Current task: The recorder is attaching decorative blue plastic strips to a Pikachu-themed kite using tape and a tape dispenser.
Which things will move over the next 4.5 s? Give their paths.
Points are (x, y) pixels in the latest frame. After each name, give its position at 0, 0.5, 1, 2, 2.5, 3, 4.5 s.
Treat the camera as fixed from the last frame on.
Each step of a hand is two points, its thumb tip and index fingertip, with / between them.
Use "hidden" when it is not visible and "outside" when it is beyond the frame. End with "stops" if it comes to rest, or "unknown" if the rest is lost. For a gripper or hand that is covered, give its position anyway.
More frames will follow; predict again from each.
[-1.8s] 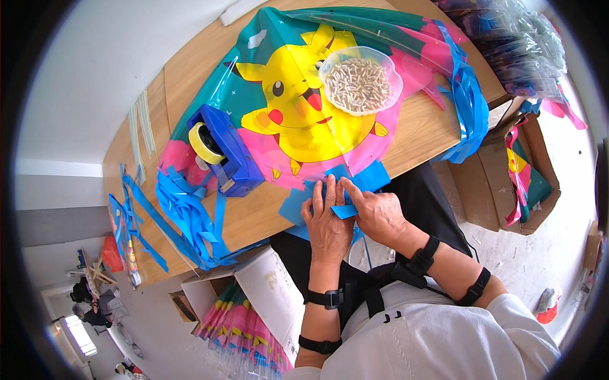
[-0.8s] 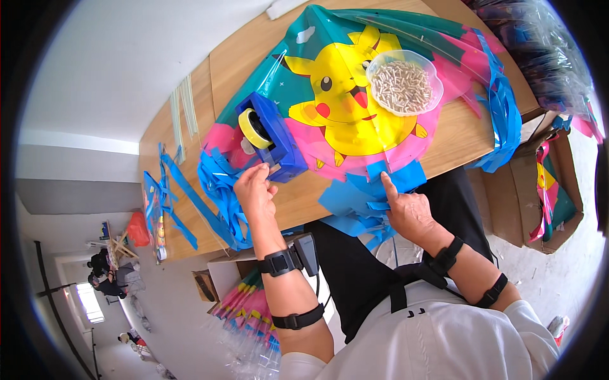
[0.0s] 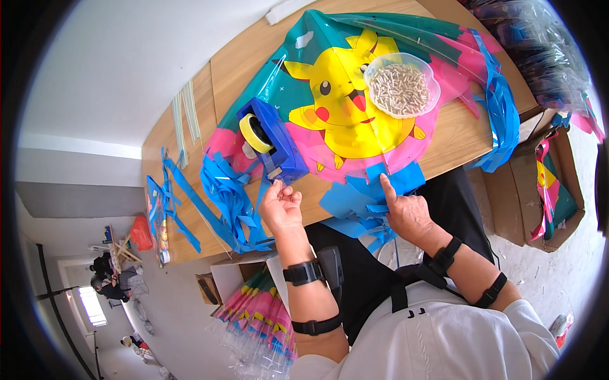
wide blue plastic strip bunch: (381, 207) (378, 207) (378, 208) (396, 184) (393, 183) (400, 180) (438, 168)
piece of clear tape: (276, 180) (361, 167) (369, 166) (385, 182) (387, 186) (389, 183) (392, 188)
left hand: (277, 180)/(275, 184) (360, 165)/(361, 164) (368, 166)/(367, 165) (381, 178)/(381, 185) (387, 185)/(387, 188) (386, 182)/(384, 185) (399, 189)/(390, 198)
right hand: (395, 209)/(387, 176) (396, 211)/(387, 176) (394, 209)/(386, 175) (397, 194)/(402, 177) (401, 183)/(394, 194) (403, 180)/(396, 189) (433, 166)/(423, 169)

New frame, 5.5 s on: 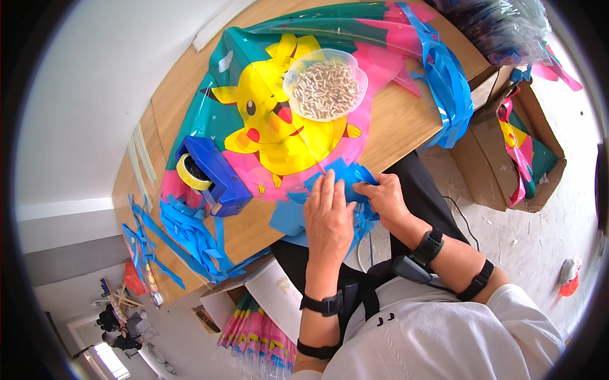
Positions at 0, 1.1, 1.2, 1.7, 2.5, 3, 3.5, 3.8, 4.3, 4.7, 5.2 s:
wide blue plastic strip bunch: (365, 195) (367, 194) (367, 194) (352, 188) stops
piece of clear tape: hidden hidden hidden hidden (212, 198) (209, 198) (210, 206) (222, 214) (293, 183) (330, 166) (329, 164)
left hand: (351, 206)/(340, 184) (363, 201)/(348, 175) (363, 201)/(347, 175) (359, 199)/(348, 175) (209, 203)/(210, 202) (212, 203)/(211, 205) (213, 216)/(214, 223) (223, 215)/(224, 219) (287, 182)/(290, 184) (325, 164)/(331, 164) (327, 162)/(332, 162)
right hand: (356, 184)/(356, 187) (357, 183)/(358, 187) (357, 183)/(358, 187) (356, 193)/(350, 174) (361, 201)/(350, 169) stops

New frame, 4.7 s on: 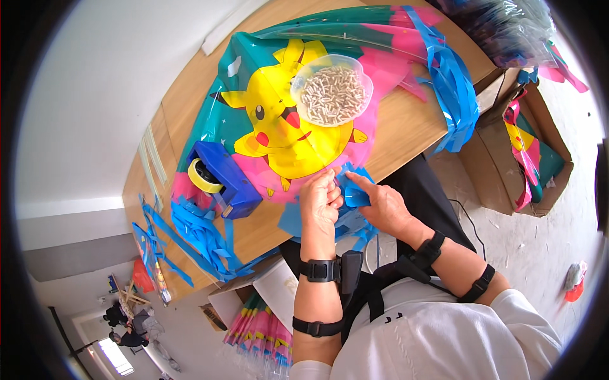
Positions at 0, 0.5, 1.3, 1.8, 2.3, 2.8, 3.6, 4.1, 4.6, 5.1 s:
wide blue plastic strip bunch: (356, 195) (355, 194) (358, 198) (355, 209) (228, 269) (198, 256) (207, 294) (230, 290) (238, 286) (212, 263)
thin pale kite rod: hidden hidden hidden hidden (183, 279) (183, 279) (191, 279) (188, 271) (188, 269) (195, 270)
left hand: (330, 169)/(337, 169) (332, 166)/(337, 166) (327, 165)/(331, 156) (372, 273)/(375, 265) (297, 319)/(300, 317) (267, 305)/(271, 303) (233, 283)/(231, 282) (224, 272)/(219, 271) (223, 272)/(219, 272) (239, 286)/(237, 272)
right hand: (366, 206)/(351, 175) (366, 206)/(351, 173) (365, 210)/(353, 179) (348, 147)/(331, 160) (155, 217)/(170, 215) (140, 212)/(147, 218) (171, 248)/(182, 262) (193, 232)/(197, 251) (198, 225)/(200, 241) (187, 242)/(191, 253)

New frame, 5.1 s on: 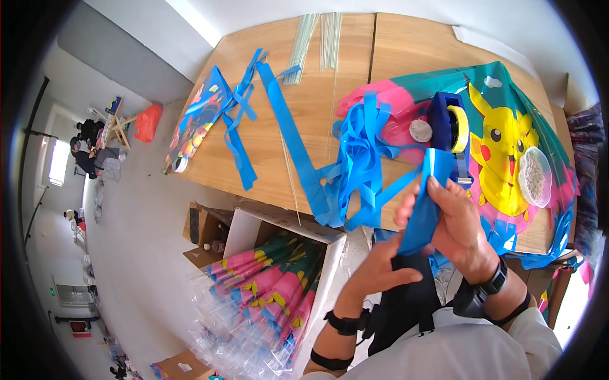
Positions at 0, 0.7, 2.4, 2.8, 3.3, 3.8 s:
wide blue plastic strip bunch: (422, 214) (398, 314) (366, 243) (394, 197) (399, 183) (358, 187)
left hand: (412, 258)/(410, 239) (325, 317)/(324, 310) (375, 302)/(378, 298) (301, 205)/(302, 201) (261, 93)/(255, 80) (357, 275)/(375, 257)
right hand: (437, 171)/(420, 183) (406, 328)/(399, 277) (349, 170)/(335, 188) (381, 192)/(367, 209) (394, 204)/(377, 210) (341, 151)/(322, 164)

